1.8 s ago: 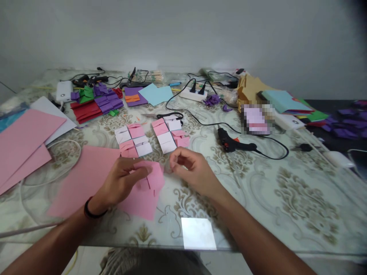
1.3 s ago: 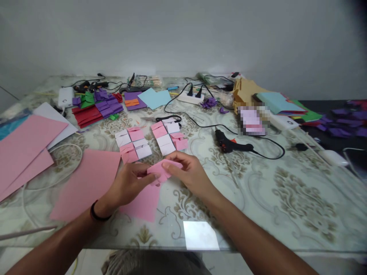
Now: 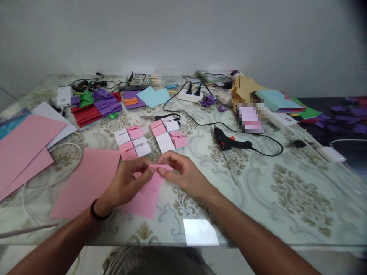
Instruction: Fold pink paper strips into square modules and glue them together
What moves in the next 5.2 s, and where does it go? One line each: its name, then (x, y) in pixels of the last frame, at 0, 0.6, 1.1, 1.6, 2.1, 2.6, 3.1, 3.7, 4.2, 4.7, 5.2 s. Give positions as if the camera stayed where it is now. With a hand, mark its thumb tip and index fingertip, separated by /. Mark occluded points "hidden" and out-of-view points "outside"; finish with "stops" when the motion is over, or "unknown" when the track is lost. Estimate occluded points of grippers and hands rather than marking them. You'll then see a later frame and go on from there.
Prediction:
small folded pink paper module: (157, 173) (152, 176) (154, 169) (151, 169) (152, 176) (150, 176) (153, 176) (159, 184) (160, 178) (161, 157) (151, 160)
left hand: (155, 169)/(154, 176) (151, 167)/(149, 177) (155, 167)/(152, 176) (152, 168)/(141, 175) (154, 175)/(153, 177) (150, 171)/(148, 175) (155, 170)/(154, 172) (154, 175)/(151, 179) (155, 173)/(153, 172) (147, 154)/(148, 163) (151, 162)/(150, 173)
right hand: (158, 170)/(160, 169) (166, 175)/(166, 173) (159, 165)/(164, 171) (157, 170)/(163, 173) (156, 176)/(159, 176) (161, 170)/(164, 170) (156, 170)/(160, 174) (157, 175)/(160, 180) (159, 168)/(163, 172) (170, 160)/(167, 160) (157, 174)/(152, 173)

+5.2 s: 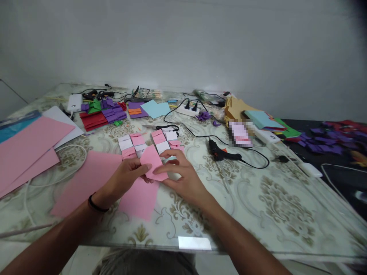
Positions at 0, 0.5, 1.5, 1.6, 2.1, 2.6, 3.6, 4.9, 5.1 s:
small folded pink paper module: (153, 163) (155, 164) (154, 164) (154, 164) (158, 173) (159, 177) (155, 171) stops
left hand: (153, 165)/(151, 176) (157, 172)/(154, 175) (159, 171)/(159, 171) (159, 171)/(159, 171) (158, 171)/(153, 168) (159, 176)/(153, 177) (153, 167)/(153, 165) (157, 172)/(150, 175) (158, 172)/(150, 175)
right hand: (158, 176)/(154, 175) (155, 175)/(154, 176) (156, 169)/(160, 169) (157, 168)/(161, 171) (159, 167)/(161, 165) (159, 171)/(159, 169) (160, 182)/(155, 178) (157, 171)/(164, 176) (158, 172)/(165, 178)

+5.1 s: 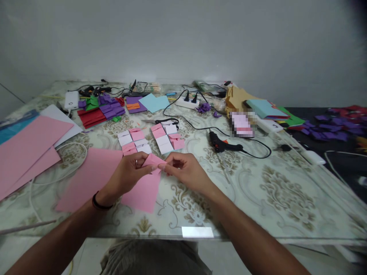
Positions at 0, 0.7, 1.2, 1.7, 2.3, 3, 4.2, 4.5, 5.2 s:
left hand: (157, 166)/(150, 169) (152, 167)/(144, 168) (152, 164)/(139, 168) (152, 158)/(141, 171) (151, 157)/(148, 171) (154, 164)/(158, 153) (152, 162)/(155, 159) (152, 163)/(149, 165) (153, 161)/(145, 165)
right hand: (158, 166)/(165, 171) (155, 162)/(160, 171) (155, 162)/(163, 169) (155, 165)/(164, 171) (158, 168)/(154, 164) (163, 160)/(160, 158) (159, 164)/(158, 159) (158, 166)/(160, 160) (157, 160)/(166, 166)

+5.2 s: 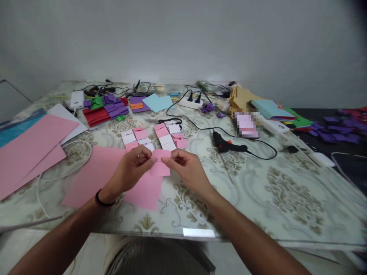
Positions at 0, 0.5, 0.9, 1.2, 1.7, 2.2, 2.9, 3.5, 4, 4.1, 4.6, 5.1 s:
small folded pink paper module: (161, 162) (157, 163) (158, 162) (158, 161) (155, 160) (161, 159) (161, 160) (162, 161) (162, 167) (160, 159) (154, 156) (154, 163)
left hand: (156, 159)/(149, 162) (158, 161)/(154, 163) (157, 161)/(153, 163) (157, 161)/(148, 163) (158, 159)/(149, 156) (158, 159)/(152, 153) (156, 157)/(147, 163) (158, 159)/(156, 164) (160, 164)/(157, 171) (156, 157)/(153, 164) (155, 155)/(135, 166) unknown
right hand: (161, 158)/(170, 164) (158, 162)/(162, 162) (158, 161)/(164, 165) (159, 162)/(170, 158) (157, 160)/(162, 158) (164, 155)/(165, 162) (160, 158)/(166, 167) (159, 160)/(160, 161) (158, 161)/(161, 164) (161, 158)/(162, 160) stops

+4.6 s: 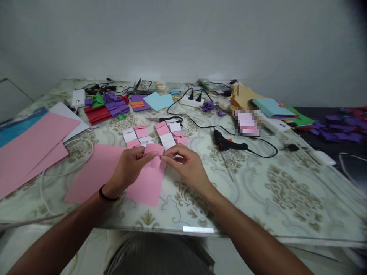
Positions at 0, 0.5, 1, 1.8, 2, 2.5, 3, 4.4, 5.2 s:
small folded pink paper module: (155, 154) (155, 160) (159, 157) (159, 161) (159, 161) (160, 166) (161, 160) (159, 161) (155, 153)
right hand: (160, 156)/(164, 158) (161, 157)/(163, 156) (163, 157)/(161, 159) (163, 160)/(159, 163) (163, 160)/(158, 163) (161, 159)/(163, 163) (167, 154)/(168, 158) (160, 159)/(163, 158) (167, 156)/(161, 149)

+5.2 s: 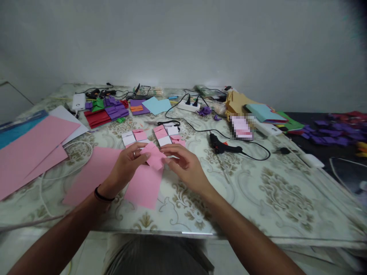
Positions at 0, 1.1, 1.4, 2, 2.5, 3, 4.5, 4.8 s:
small folded pink paper module: (154, 156) (162, 161) (161, 164) (157, 163) (158, 156) (159, 161) (159, 161) (158, 166)
left hand: (152, 154)/(150, 148) (155, 157)/(163, 150) (164, 180)/(166, 156) (156, 159)/(154, 153) (158, 167)/(154, 160) (154, 160)/(146, 167) (157, 161)/(158, 160) (156, 159)/(146, 165)
right hand: (165, 159)/(159, 152) (165, 156)/(163, 157) (164, 156)/(167, 161) (162, 159)/(164, 158) (162, 166)/(160, 159) (162, 161)/(166, 167) (160, 164)/(161, 158) (161, 159)/(164, 163)

